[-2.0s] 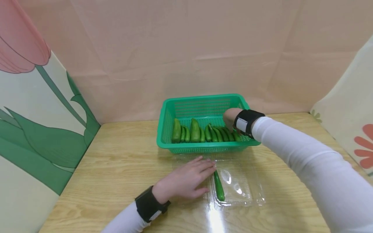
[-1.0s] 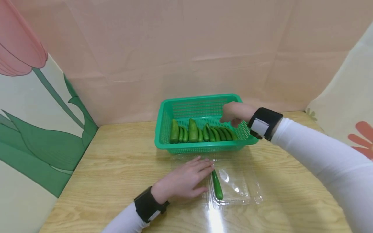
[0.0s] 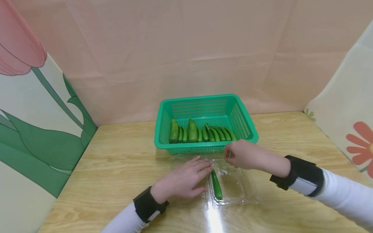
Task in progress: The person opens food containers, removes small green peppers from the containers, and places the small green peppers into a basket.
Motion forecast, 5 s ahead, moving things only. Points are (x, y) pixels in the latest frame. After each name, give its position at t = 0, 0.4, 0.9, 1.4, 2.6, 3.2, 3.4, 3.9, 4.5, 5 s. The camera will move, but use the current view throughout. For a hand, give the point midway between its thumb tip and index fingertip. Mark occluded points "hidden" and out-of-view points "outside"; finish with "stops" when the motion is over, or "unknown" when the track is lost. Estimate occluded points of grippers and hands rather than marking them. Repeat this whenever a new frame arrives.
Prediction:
small green pepper: (216, 185) (216, 185) (216, 185) (216, 185) (218, 185) (225, 178) (227, 173) (233, 165) (231, 134) (225, 121)
right hand: (236, 160) (237, 174) (230, 178) (226, 179) (226, 177) (232, 171) (234, 166) (238, 158) (237, 128) (234, 116)

